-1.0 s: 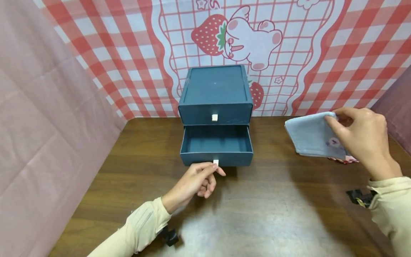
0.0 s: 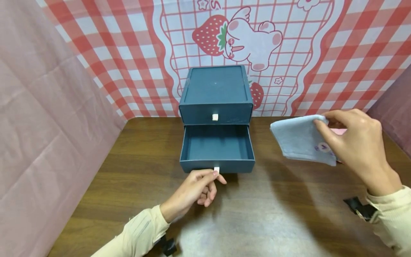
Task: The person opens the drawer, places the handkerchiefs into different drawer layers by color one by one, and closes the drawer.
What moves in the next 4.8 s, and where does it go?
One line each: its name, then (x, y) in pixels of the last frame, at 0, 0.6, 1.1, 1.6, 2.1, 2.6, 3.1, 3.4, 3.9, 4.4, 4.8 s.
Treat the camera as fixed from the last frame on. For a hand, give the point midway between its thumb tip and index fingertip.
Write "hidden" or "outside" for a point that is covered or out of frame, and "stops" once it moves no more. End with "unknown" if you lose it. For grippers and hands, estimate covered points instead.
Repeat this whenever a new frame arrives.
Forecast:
light blue handkerchief: (301, 139) (301, 142) (300, 145) (297, 147) (296, 149) (295, 149) (294, 151) (291, 152) (287, 145) (281, 141) (274, 142)
teal drawer with white tab: (217, 151) (217, 155) (217, 157) (218, 159) (217, 159) stops
left hand: (226, 177) (226, 185) (226, 189) (227, 194) (225, 196) (221, 199) stops
right hand: (322, 120) (324, 123) (322, 126) (322, 128) (321, 129) (321, 130) (320, 129) (319, 129) (317, 125) (312, 123) (303, 123)

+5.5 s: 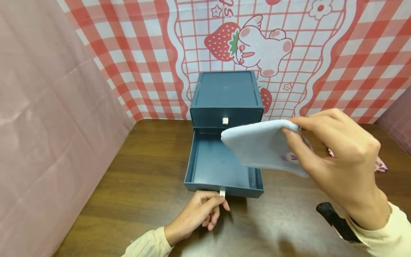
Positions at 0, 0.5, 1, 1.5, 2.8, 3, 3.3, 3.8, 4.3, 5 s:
light blue handkerchief: (262, 146) (239, 147) (227, 150) (216, 155) (222, 166) (221, 164) (219, 162) (220, 158) (223, 154) (225, 153)
teal drawer with white tab: (223, 165) (222, 172) (222, 176) (222, 180) (222, 187) (222, 187) (222, 186) stops
right hand: (292, 128) (263, 130) (247, 134) (234, 139) (242, 149) (239, 149) (239, 145) (241, 142) (244, 139) (244, 139)

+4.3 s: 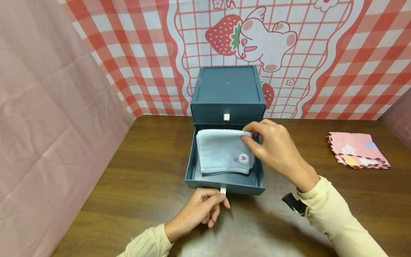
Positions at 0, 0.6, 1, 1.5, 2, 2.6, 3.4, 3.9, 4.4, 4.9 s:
light blue handkerchief: (224, 151) (226, 151) (229, 153) (229, 155) (228, 158) (228, 158) (227, 158) (231, 157) stops
right hand: (246, 136) (246, 136) (246, 137) (246, 137) (245, 140) (245, 137) (246, 137) (244, 137) (253, 140) (271, 148)

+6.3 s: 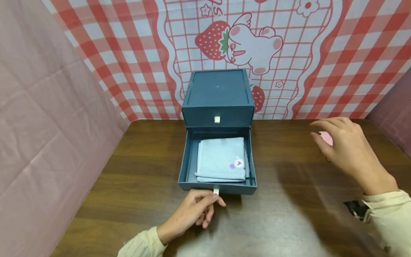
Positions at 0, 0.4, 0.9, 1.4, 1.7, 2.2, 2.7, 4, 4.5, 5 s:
teal drawer with white tab: (217, 185) (217, 184) (219, 184) (218, 181) (219, 180) (219, 175) (218, 170) (216, 162) (216, 159) (215, 154)
left hand: (226, 198) (226, 195) (227, 194) (227, 190) (227, 189) (227, 185) (227, 180) (225, 171) (225, 168) (225, 162)
right hand: (314, 131) (324, 130) (331, 130) (339, 133) (344, 136) (347, 139) (347, 139) (351, 140) unknown

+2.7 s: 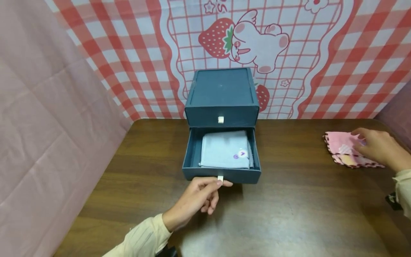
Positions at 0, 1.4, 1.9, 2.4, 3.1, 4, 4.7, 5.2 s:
pink patterned handkerchief: (349, 149) (349, 149) (349, 149) (349, 149) (349, 149) (349, 149) (354, 152) (359, 152)
teal drawer with white tab: (222, 173) (218, 164) (218, 161) (217, 156) (220, 147) (222, 135) (228, 136) (228, 136)
left hand: (231, 182) (228, 173) (228, 169) (228, 163) (230, 154) (230, 140) (234, 139) (233, 128)

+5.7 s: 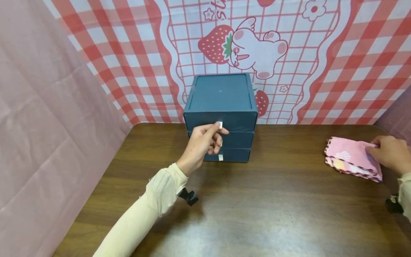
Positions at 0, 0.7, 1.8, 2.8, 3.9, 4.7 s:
pink patterned handkerchief: (353, 158) (352, 153) (352, 150) (352, 150) (353, 147) (351, 142)
teal drawer with white tab: (220, 121) (220, 121) (220, 126) (220, 132) (220, 136) (219, 138)
left hand: (228, 127) (228, 128) (227, 135) (228, 144) (227, 154) (226, 159)
right hand: (373, 147) (373, 138) (376, 135) (376, 134) (375, 130) (375, 125)

